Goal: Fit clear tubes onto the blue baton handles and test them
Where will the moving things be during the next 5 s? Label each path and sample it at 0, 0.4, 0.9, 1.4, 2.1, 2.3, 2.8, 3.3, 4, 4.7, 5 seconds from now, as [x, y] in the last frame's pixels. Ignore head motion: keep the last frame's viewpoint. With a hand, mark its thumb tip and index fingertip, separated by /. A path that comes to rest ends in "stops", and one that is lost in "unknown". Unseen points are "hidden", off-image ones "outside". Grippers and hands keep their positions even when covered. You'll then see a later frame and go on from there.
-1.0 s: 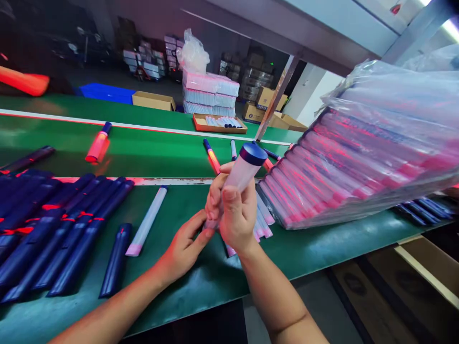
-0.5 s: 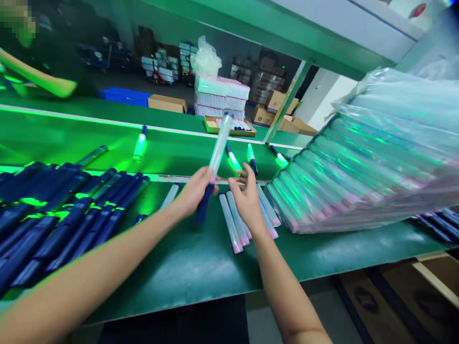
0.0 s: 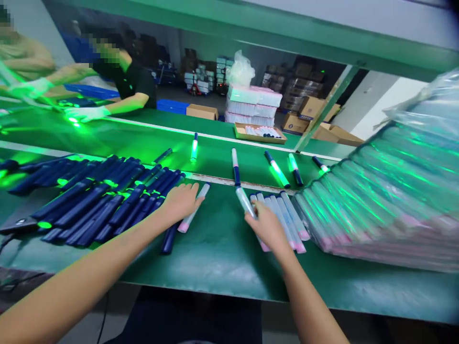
clear tube: [247, 207] [266, 189] [281, 192] [278, 192] [275, 194] [266, 199] [246, 184] [259, 162] stops
blue baton handle: [170, 238] [179, 211] [239, 231] [233, 244] [231, 245] [228, 239] [217, 248] [266, 174] stops
clear tube: [194, 208] [194, 208] [194, 208] [194, 208] [194, 208] [194, 208] [194, 208] [194, 208] [258, 185] [272, 188] [273, 186]
blue baton handle: [164, 156] [164, 156] [164, 156] [164, 156] [164, 156] [164, 156] [222, 162] [245, 165] [221, 209] [234, 228] [232, 229]
left hand: [200, 200]/[194, 192] [184, 218]/[181, 200] [246, 228]/[248, 234] [241, 231]/[253, 241] [241, 238]/[251, 240] [243, 242]/[255, 237] [234, 204]/[237, 216] [222, 180]/[224, 182] [226, 205]/[227, 210] [240, 223]/[238, 233] [240, 225]/[236, 235]
right hand: [249, 212]/[250, 205] [267, 180]/[261, 176] [285, 183]/[282, 182] [289, 183]/[279, 185] [298, 176]/[279, 176] [295, 199]/[274, 186] [252, 169]/[241, 165] [244, 181]/[242, 179] [251, 189]/[249, 183] [272, 182]/[268, 187] [272, 182]/[267, 188]

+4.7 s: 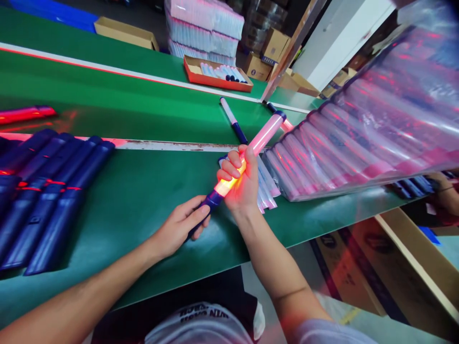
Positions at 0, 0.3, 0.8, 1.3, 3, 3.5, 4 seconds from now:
clear tube: [250, 155] [253, 152] [259, 155] [259, 147] [195, 139] [93, 73] [93, 73]
blue baton handle: [203, 212] [201, 215] [196, 226] [192, 227] [174, 225] [134, 125] [134, 125]
left hand: [211, 206]/[209, 216] [210, 209]/[207, 219] [207, 205]/[219, 221] [201, 208]/[215, 220] [194, 158]/[205, 170] [67, 86]/[58, 83] [113, 103]/[130, 120]
right hand: [248, 146]/[242, 153] [250, 146]/[242, 154] [254, 142]/[246, 156] [252, 145]/[245, 157] [207, 144]/[210, 127] unknown

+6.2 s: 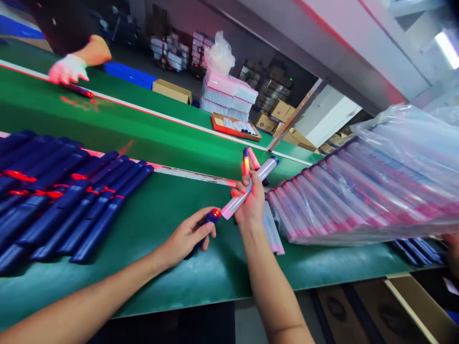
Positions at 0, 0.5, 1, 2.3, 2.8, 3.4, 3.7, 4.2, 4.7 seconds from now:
clear tube: [249, 188] [256, 193] [259, 194] [212, 145] stops
blue baton handle: [203, 232] [211, 230] [208, 235] [205, 160] stops
clear tube: hidden hidden hidden [244, 213] [237, 206] [265, 191] [270, 194] [270, 193] [270, 203]
blue baton handle: [247, 191] [247, 191] [247, 191] [247, 191] [230, 210] [225, 227] [224, 227] [219, 227] [215, 233]
left hand: [214, 220]/[218, 209] [221, 231]/[225, 226] [221, 235]/[223, 239] [221, 168]/[218, 163] [240, 190]/[238, 200] [229, 233]/[229, 219] [229, 234]/[233, 220] [227, 233]/[230, 218] [233, 236]/[238, 232]
right hand: [255, 172]/[252, 175] [264, 180]/[259, 181] [258, 189]/[254, 187] [242, 205]/[245, 200] [231, 200]/[230, 192] [269, 180]/[272, 170] [273, 184]/[270, 176] [265, 187]/[267, 181] [262, 203]/[260, 188]

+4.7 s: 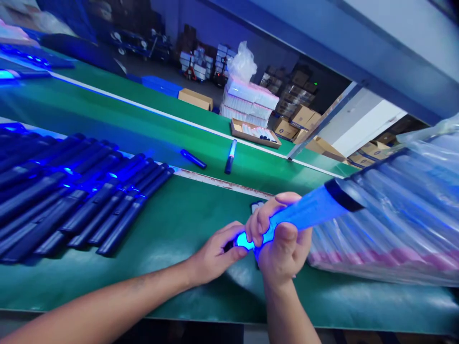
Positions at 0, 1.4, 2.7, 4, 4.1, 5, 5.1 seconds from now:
clear tube: [294, 218] [195, 141] stops
blue baton handle: [231, 246] [181, 155] stops
clear tube: hidden [303, 215] [279, 201] [282, 204] [288, 204] [253, 152] [268, 172]
blue baton handle: [193, 159] [238, 172] [232, 241] [234, 241] [234, 238] [229, 195] [267, 185]
left hand: [248, 249]/[254, 245] [242, 176]/[238, 173] [242, 241]/[248, 244] [242, 245]/[242, 237] [243, 247]/[244, 236] [238, 173]/[234, 171] [213, 168]/[208, 161]
right hand: [289, 220]/[285, 201] [289, 203]/[285, 203] [282, 198]/[278, 195] [288, 194]/[279, 200] [303, 198]/[287, 196] [260, 204]/[263, 196] [267, 227]/[271, 225]

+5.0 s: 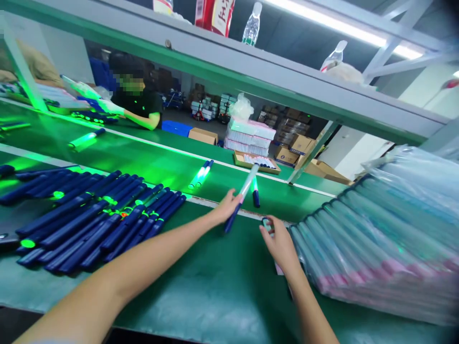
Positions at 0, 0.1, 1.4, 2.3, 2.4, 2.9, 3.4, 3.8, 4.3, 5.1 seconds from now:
clear tube: [249, 182] [261, 196] [261, 196] [261, 196] [261, 196] hidden hidden hidden hidden hidden
blue baton handle: [232, 216] [262, 207] [262, 207] [262, 207] [262, 207] hidden hidden hidden hidden hidden
clear tube: [269, 229] [269, 238] [277, 212] [279, 222] [279, 222] [271, 208] [255, 222] [241, 204] stops
blue baton handle: hidden hidden [234, 257] [237, 260] [236, 261] [227, 251] [223, 258] [227, 216] stops
clear tube: hidden hidden hidden [244, 254] [244, 254] [244, 254] [244, 254] [246, 266] [265, 231] [268, 216]
blue baton handle: hidden hidden [176, 252] [176, 252] [176, 252] [176, 252] [176, 252] [176, 252] [209, 239] [236, 254]
left hand: [240, 198]/[237, 197] [220, 195]/[216, 189] [241, 256]/[245, 250] [243, 260]/[248, 251] [243, 260]/[248, 256] [233, 256]/[239, 244] [236, 260]/[238, 258] [212, 215]/[209, 199] [215, 241]/[219, 227] [243, 259]/[247, 250]
right hand: [261, 226]/[264, 219] [272, 250]/[276, 249] [268, 220]/[267, 212] [272, 222]/[275, 224] [271, 223]/[274, 224] [260, 210]/[259, 202] [242, 223]/[244, 215] [243, 250]/[248, 237] [268, 220]/[262, 214] [280, 209]/[274, 207]

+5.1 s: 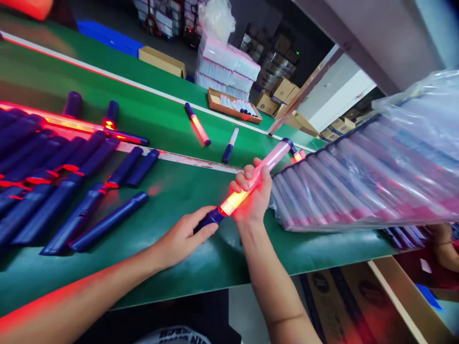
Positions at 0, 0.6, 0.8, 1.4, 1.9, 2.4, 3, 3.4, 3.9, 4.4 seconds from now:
clear tube: [255, 178] [240, 180] [219, 180] hidden [134, 83] [154, 92] stops
blue baton handle: [207, 223] [202, 222] [198, 223] [185, 233] [167, 169] [153, 119] stops
clear tube: [204, 207] [204, 207] [204, 207] [204, 207] [204, 207] [204, 207] [269, 181] [259, 180] [262, 183] [265, 178]
blue baton handle: [72, 105] [72, 105] [72, 105] [72, 105] [72, 105] [237, 140] [218, 223] [206, 232] [207, 240] [208, 243]
blue baton handle: [111, 115] [111, 115] [111, 115] [111, 115] [193, 140] [225, 186] [224, 189] stops
left hand: [216, 223]/[220, 211] [215, 223]/[219, 213] [211, 224]/[214, 213] [208, 232]/[215, 221] [167, 105]/[160, 102] [215, 144]/[210, 139] [219, 224]/[224, 211] [218, 221]/[220, 230] [220, 224]/[225, 237] [219, 226]/[230, 237]
right hand: [266, 164]/[257, 162] [262, 172]/[255, 169] [260, 171]/[252, 166] [240, 179]/[236, 170] [195, 140]/[200, 140] [222, 197]/[230, 191] [270, 173]/[267, 165] [269, 170]/[265, 163] [276, 170]/[267, 164] [280, 171]/[264, 161]

